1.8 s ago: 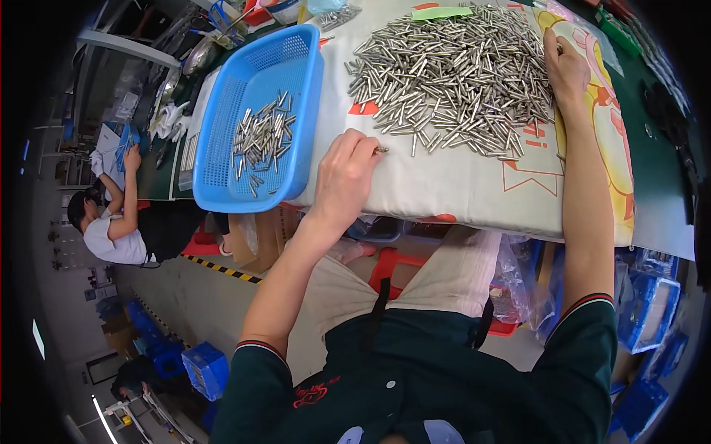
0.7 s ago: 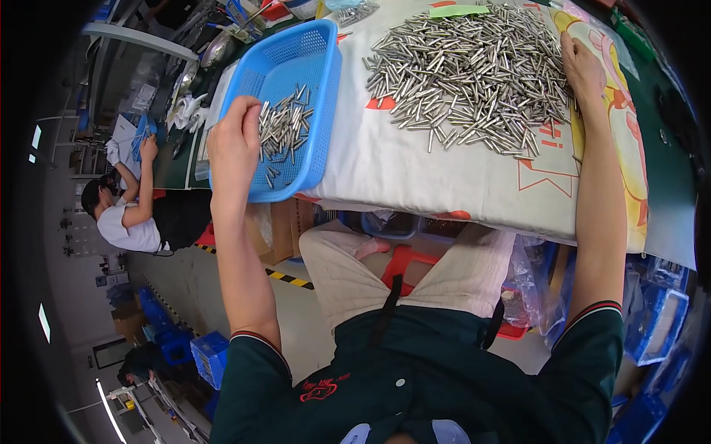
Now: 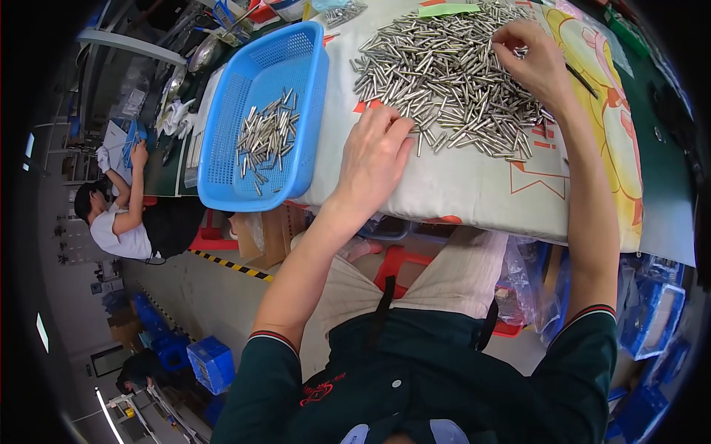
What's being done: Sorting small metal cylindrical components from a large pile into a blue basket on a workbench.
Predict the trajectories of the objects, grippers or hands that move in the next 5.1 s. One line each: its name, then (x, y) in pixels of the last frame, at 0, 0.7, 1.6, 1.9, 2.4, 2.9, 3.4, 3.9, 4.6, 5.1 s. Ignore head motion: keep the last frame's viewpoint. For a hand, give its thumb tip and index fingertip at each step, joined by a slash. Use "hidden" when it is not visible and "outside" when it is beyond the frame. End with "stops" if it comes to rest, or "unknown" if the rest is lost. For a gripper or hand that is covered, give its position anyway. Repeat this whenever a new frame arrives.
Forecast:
left hand: (406, 141)/(407, 129) (396, 144)/(398, 137) (420, 150)/(426, 143) (411, 99)/(410, 95) (411, 106)/(409, 99) (412, 108)/(413, 90) (407, 106)/(405, 97) (407, 101)/(418, 90) (413, 107)/(422, 96) (427, 120)/(430, 93)
right hand: (499, 47)/(500, 43) (440, 145)/(439, 138) (446, 97)/(447, 93) (432, 104)/(431, 94) (427, 106)/(426, 97) (424, 106)/(424, 99) (423, 109)/(412, 96) (421, 105)/(428, 101) (425, 98)/(432, 101) (420, 110)/(426, 118)

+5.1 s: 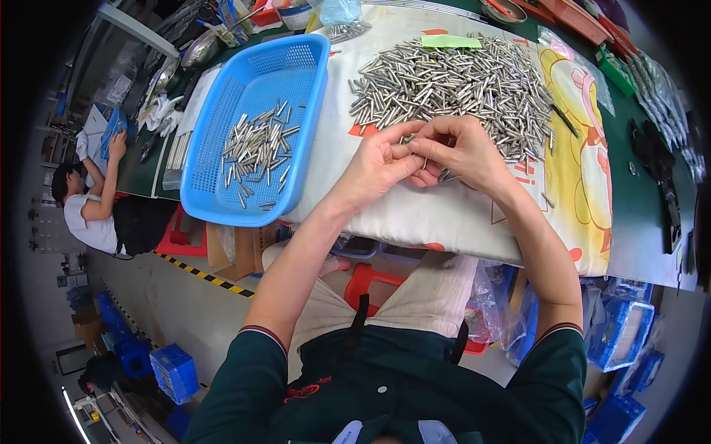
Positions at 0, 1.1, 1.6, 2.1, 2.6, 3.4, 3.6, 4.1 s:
small bunch of metal pins: (409, 140) (423, 159) (402, 133) (403, 137) (403, 137) (403, 139) (390, 161) (236, 149)
left hand: (418, 152)/(422, 125) (427, 166)/(440, 154) (402, 139)/(413, 136) (406, 142)/(417, 147) (406, 143)/(417, 150) (406, 144)/(416, 153) (391, 166)/(401, 163) (230, 160)/(232, 149)
right hand: (413, 142)/(416, 149) (415, 138)/(418, 149) (416, 135)/(411, 128) (415, 140)/(411, 135) (418, 141)/(417, 134) (420, 144)/(421, 139) (425, 131)/(428, 129) (426, 127)/(427, 125)

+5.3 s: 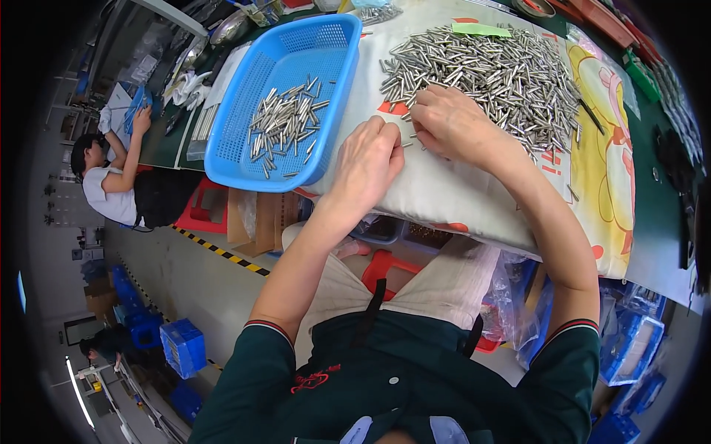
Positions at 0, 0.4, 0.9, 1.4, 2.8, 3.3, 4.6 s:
left hand: (391, 148)/(389, 144) (388, 140)/(392, 132) (409, 122)/(408, 116) (430, 151)/(437, 146) (410, 112)/(412, 105) (413, 113)/(414, 104) (426, 126)/(413, 105)
right hand: (422, 129)/(425, 123) (432, 145)/(434, 141) (461, 119)/(463, 113) (466, 119)/(468, 115) (424, 118)/(422, 109) stops

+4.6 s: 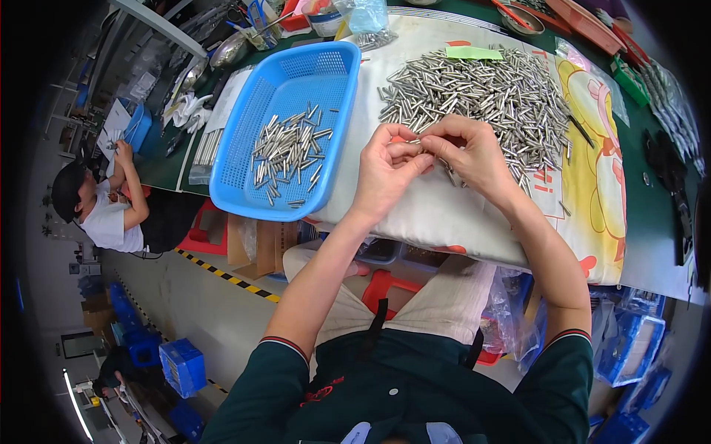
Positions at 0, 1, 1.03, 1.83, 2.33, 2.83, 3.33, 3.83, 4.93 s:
small bunch of metal pins: (416, 142) (446, 168) (448, 169) (411, 141) (412, 143) (412, 145) (414, 147) (414, 143) (418, 147)
left hand: (424, 155)/(412, 134) (436, 172)/(452, 162) (437, 173)/(454, 163) (412, 145)/(421, 135) (417, 151)/(424, 138) (418, 153)/(425, 140) (418, 154)/(427, 144) (420, 152)/(429, 141) (424, 154)/(435, 143)

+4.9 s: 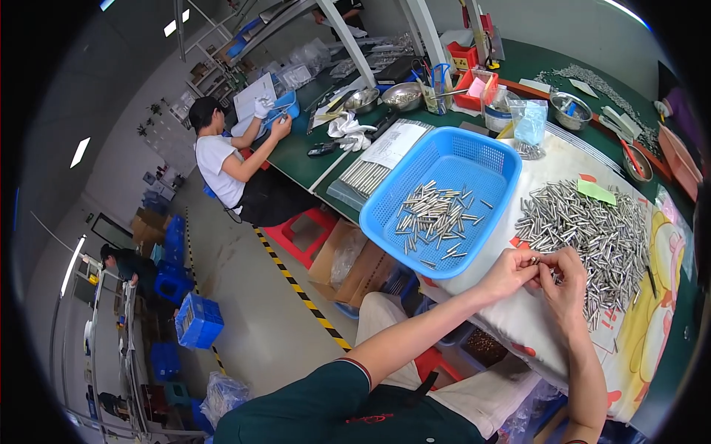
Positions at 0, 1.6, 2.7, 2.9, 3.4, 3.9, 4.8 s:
small bunch of metal pins: (534, 261) (535, 263) (537, 262) (537, 262) (539, 263) (513, 267) (512, 285)
dark pointed hand tool: (651, 280) (651, 280) (651, 280) (651, 280) (651, 280) (651, 280) (658, 263)
left hand: (535, 268)/(546, 262) (536, 269)/(545, 265) (536, 271)/(546, 263) (534, 268)/(544, 265) (536, 263)/(536, 265) (526, 272)/(525, 272) (512, 286)/(513, 281)

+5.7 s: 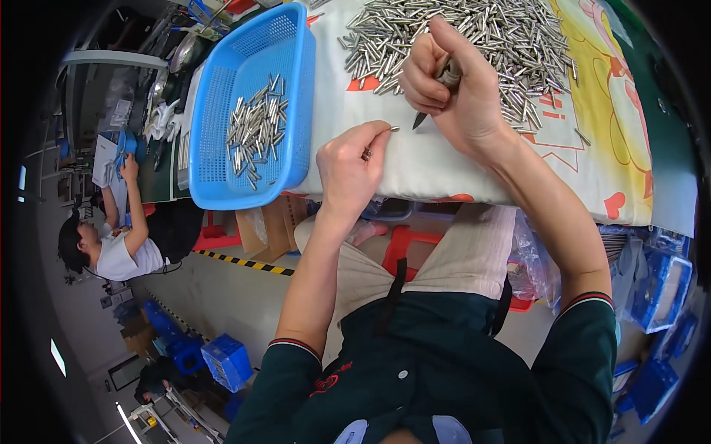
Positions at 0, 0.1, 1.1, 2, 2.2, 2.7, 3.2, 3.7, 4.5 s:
small bunch of metal pins: (387, 132) (388, 132) (389, 132) (394, 133) (393, 132) (392, 130) (286, 135) hidden hidden
dark pointed hand tool: (434, 98) (435, 100) (425, 107) (419, 101) (424, 95) (504, 66) (559, 54) (594, 50) (594, 50)
left hand: (383, 135)/(382, 130) (383, 135)/(383, 130) (384, 134)/(383, 131) (384, 136)/(383, 131) (386, 135)/(385, 131) (384, 133)/(380, 130) (277, 138)/(271, 138) (241, 117)/(224, 101) (436, 125)/(436, 114)
right hand: (433, 20)/(447, 80) (453, 18)/(452, 83) (432, 37)/(442, 96) (398, 65)/(418, 109) (415, 60)/(434, 93) (571, 14)/(577, 17) (562, 4)/outside (443, 85)/(449, 81) (454, 101)/(455, 99)

